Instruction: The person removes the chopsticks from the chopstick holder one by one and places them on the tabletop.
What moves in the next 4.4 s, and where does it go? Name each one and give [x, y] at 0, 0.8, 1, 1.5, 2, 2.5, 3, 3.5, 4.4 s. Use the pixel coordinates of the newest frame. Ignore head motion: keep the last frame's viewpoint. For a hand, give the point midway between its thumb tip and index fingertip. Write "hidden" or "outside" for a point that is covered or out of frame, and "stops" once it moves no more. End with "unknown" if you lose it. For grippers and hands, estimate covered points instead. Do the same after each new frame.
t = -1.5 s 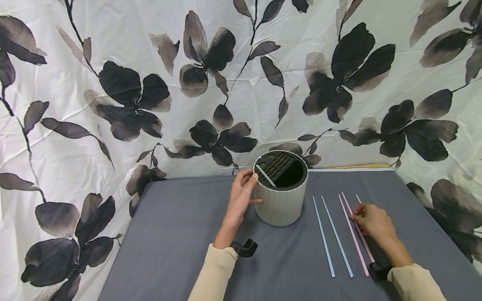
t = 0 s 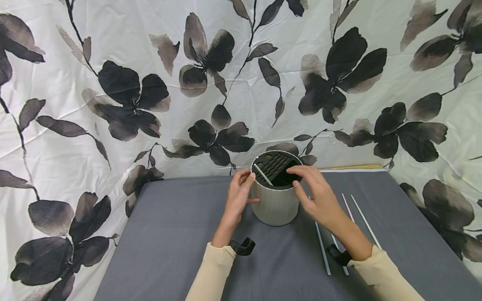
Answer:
pale green chopstick: [270, 183] [270, 179] [271, 180] [272, 180] [289, 167] [322, 152] [354, 164] [379, 191] [384, 235]
right hand: [297, 177] [274, 181] [276, 181] [278, 181] [295, 168] [332, 147] [364, 157] [382, 177] [384, 218]

